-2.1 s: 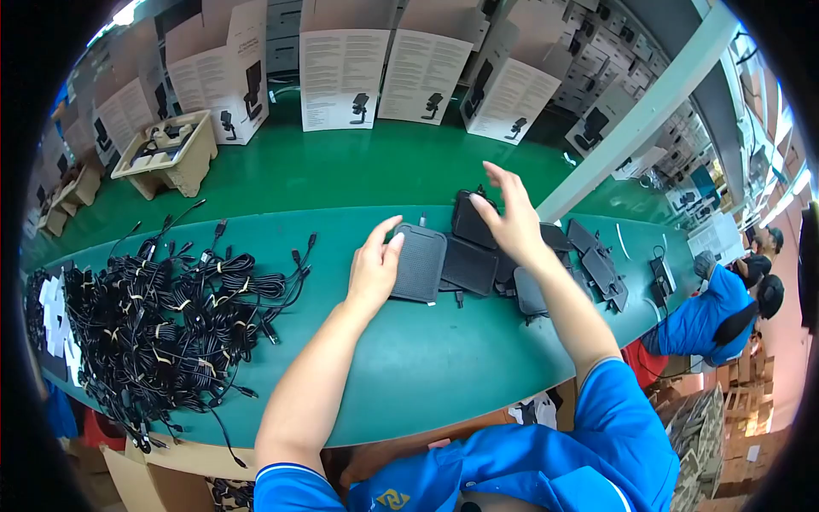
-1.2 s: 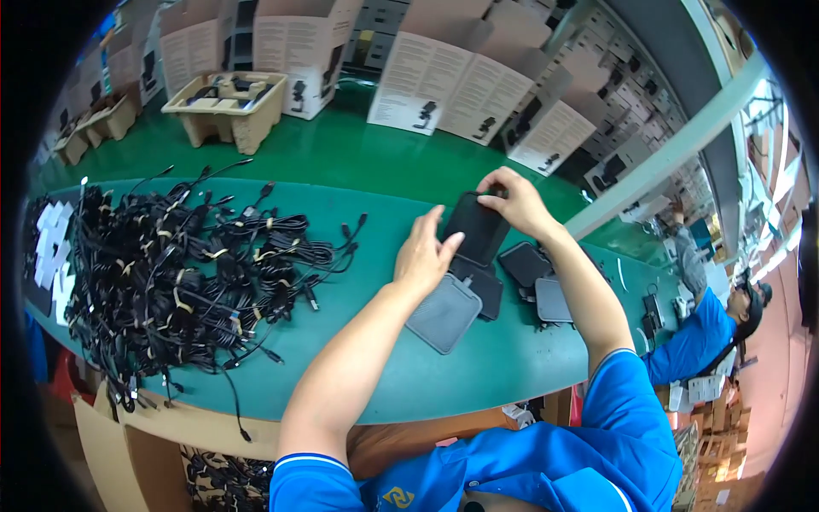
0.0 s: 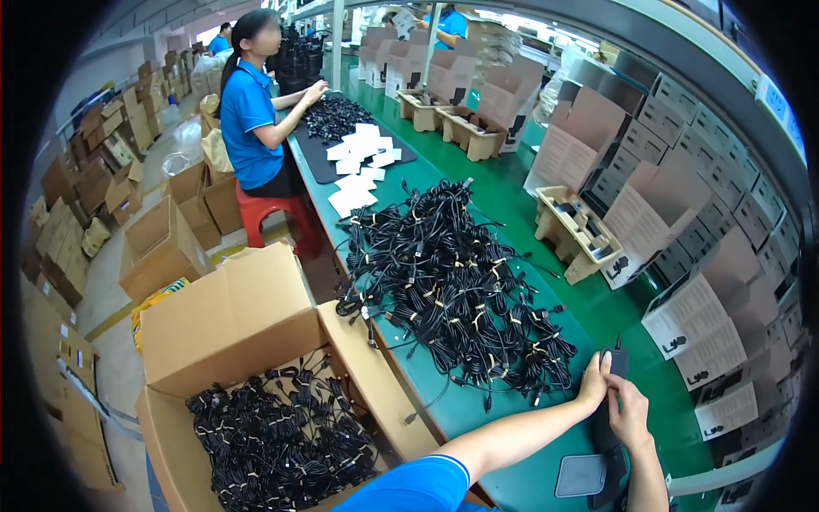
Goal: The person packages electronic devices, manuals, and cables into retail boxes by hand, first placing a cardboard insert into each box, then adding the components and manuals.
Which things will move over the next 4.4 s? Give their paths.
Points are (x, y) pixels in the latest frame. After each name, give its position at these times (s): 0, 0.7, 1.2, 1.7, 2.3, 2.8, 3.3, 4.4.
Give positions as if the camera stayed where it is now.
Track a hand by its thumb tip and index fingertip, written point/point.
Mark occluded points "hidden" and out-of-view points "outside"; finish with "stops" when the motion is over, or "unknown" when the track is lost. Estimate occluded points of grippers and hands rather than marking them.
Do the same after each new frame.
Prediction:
black square mesh pop filter: (616, 381) (649, 336) (629, 232) (603, 238) (619, 261) stops
coiled black USB cable: hidden hidden hidden hidden hidden (490, 277) (586, 307) (615, 362)
left hand: (608, 356)/(609, 358) (620, 360)/(625, 365) (624, 392)/(619, 396) (625, 390)/(620, 389) (617, 398)/(613, 388) (607, 403)/(606, 402) (604, 399)/(604, 389) (608, 378)/(608, 375)
right hand: (617, 393)/(614, 377) (661, 349)/(661, 342) (643, 236)/(651, 232) (615, 244)/(612, 252) (537, 281)/(540, 272) (483, 298)/(480, 276) (574, 327)/(582, 300) (620, 366)/(622, 359)

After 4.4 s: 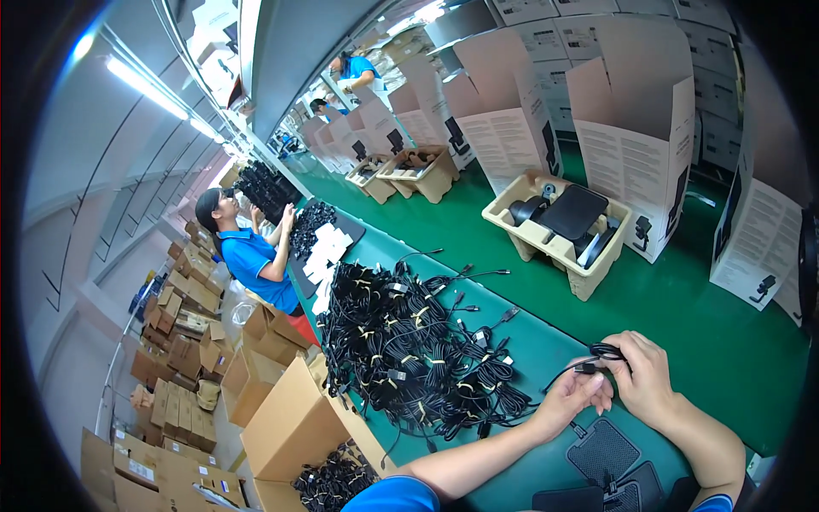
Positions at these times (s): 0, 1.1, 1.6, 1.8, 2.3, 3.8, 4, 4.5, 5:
coiled black USB cable: (604, 355) (607, 322) (615, 372) (624, 382) (633, 390) (635, 379) (635, 383) (652, 208) (587, 188)
left hand: (599, 380)/(609, 371) (603, 352)/(620, 346) (616, 357)/(621, 379) (624, 368)/(625, 390) (621, 367)/(622, 391) (622, 364)/(628, 382) (622, 377)/(626, 385) (607, 367)/(621, 360) (615, 363)/(629, 358)
right hand: (608, 360)/(608, 351) (606, 331)/(608, 315) (610, 355)/(595, 330) (616, 399)/(612, 375) (616, 416)/(617, 387) (654, 391)/(650, 373) (651, 401)/(645, 382) (664, 223)/(668, 209) (607, 188)/(608, 185)

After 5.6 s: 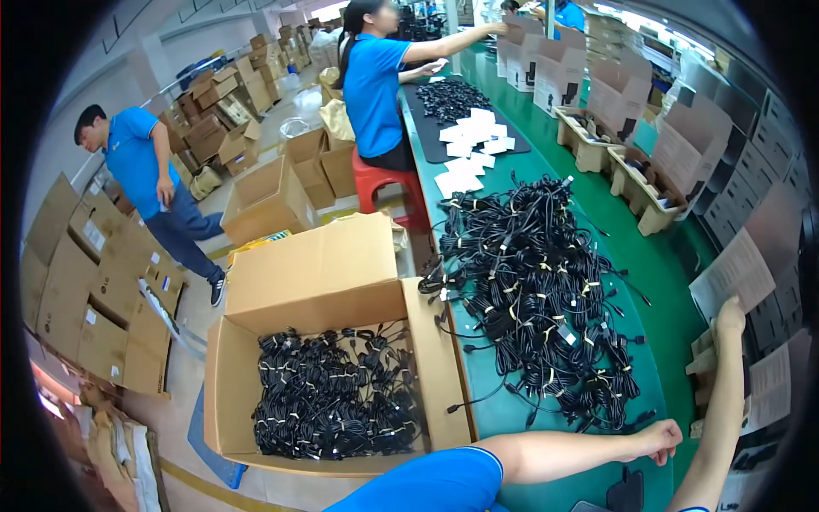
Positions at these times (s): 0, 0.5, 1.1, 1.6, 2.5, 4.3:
coiled black USB cable: (732, 318) (731, 328) (734, 338) (733, 345) (743, 354) (745, 375)
right hand: (715, 299)/(716, 300) (736, 339)/(737, 336) (743, 338)/(739, 338) (740, 353)/(737, 346) (736, 386)/(736, 368) (729, 370)/(726, 369)

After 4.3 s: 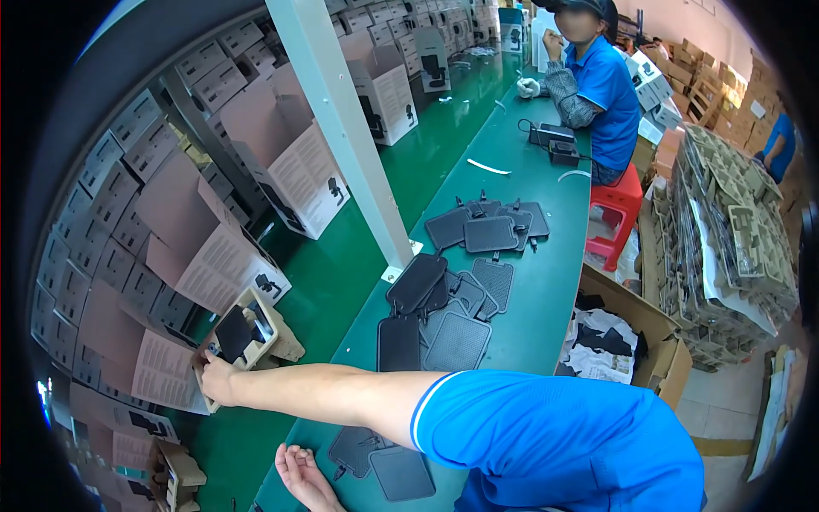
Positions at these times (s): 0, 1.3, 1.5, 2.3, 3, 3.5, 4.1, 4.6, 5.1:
coiled black USB cable: (205, 360) (209, 358) (211, 352) (215, 357) (215, 356) (225, 338) (230, 329) (226, 342) (226, 357)
right hand: (213, 390)/(216, 387) (216, 391)/(217, 384) (214, 380)/(213, 375) (226, 337)/(220, 342) (230, 349)/(233, 337) (230, 325)/(233, 312) (239, 321)/(240, 304) (234, 324)/(228, 310) (431, 474)/(380, 479)

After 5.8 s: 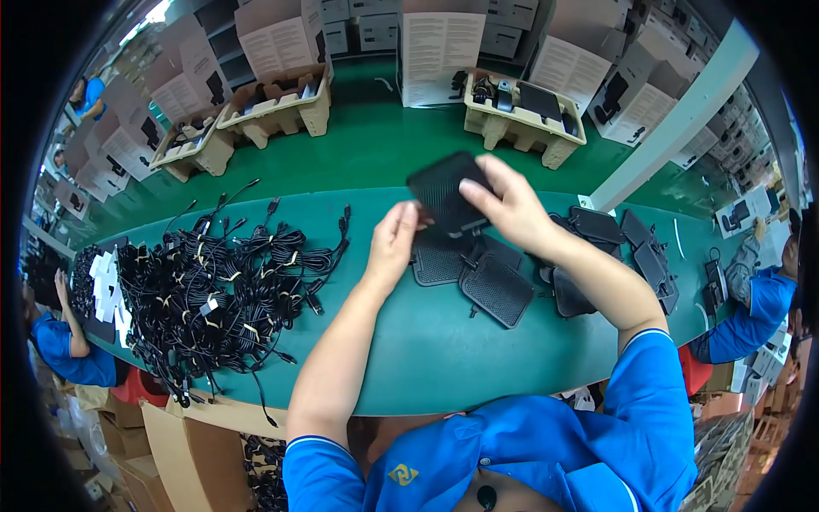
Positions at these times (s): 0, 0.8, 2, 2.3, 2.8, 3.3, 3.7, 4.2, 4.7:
black square mesh pop filter: (452, 192) (337, 143) (341, 73) stops
coiled black USB cable: hidden hidden hidden (205, 244) (170, 204) (344, 136) (378, 192) (385, 188) (305, 92)
left hand: (428, 227)/(429, 217) (380, 182)/(403, 183) (441, 214)/(434, 198) (454, 210)/(458, 202) (435, 203)/(431, 194) (377, 173)/(388, 164) (405, 189)/(411, 181) (390, 181)/(403, 182) (361, 182)/(368, 180)
right hand: (468, 187)/(462, 176) (346, 117)/(354, 118) (206, 233)/(219, 230) (202, 253)/(212, 238) (174, 200)/(179, 195) (364, 134)/(360, 129) (396, 184)/(382, 176) (417, 185)/(404, 173) (322, 92)/(328, 90)

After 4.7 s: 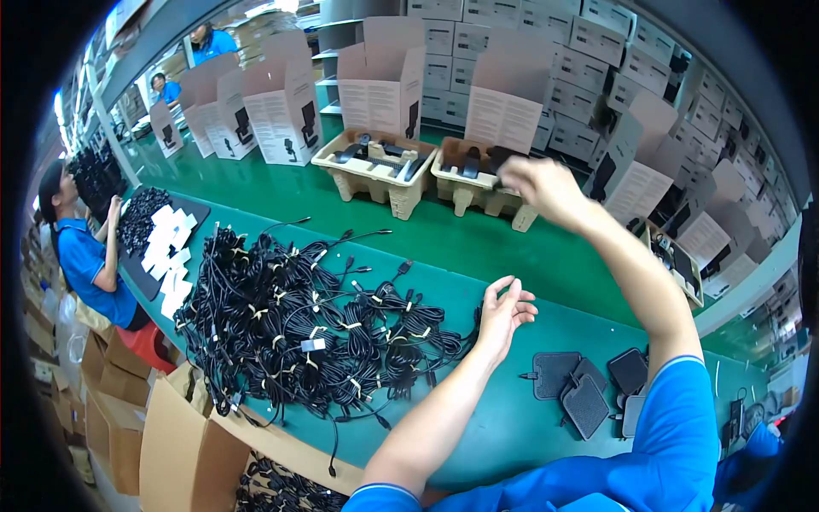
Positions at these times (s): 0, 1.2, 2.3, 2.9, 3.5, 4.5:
black square mesh pop filter: (554, 375) (554, 375) (554, 375) (554, 375) (559, 377) (514, 206)
coiled black USB cable: (504, 177) (474, 140) (478, 167) (492, 171) (506, 175) hidden
left hand: (512, 281)/(510, 279) (530, 289)/(526, 284) (528, 299)/(525, 288) (528, 296)/(528, 285) (520, 284)/(527, 286) (513, 278)/(517, 279)
right hand: (511, 182)/(513, 181) (472, 139)/(478, 145) (482, 175)/(477, 159) (496, 181)/(500, 180) (533, 377)/(542, 361) (513, 173)/(511, 174)

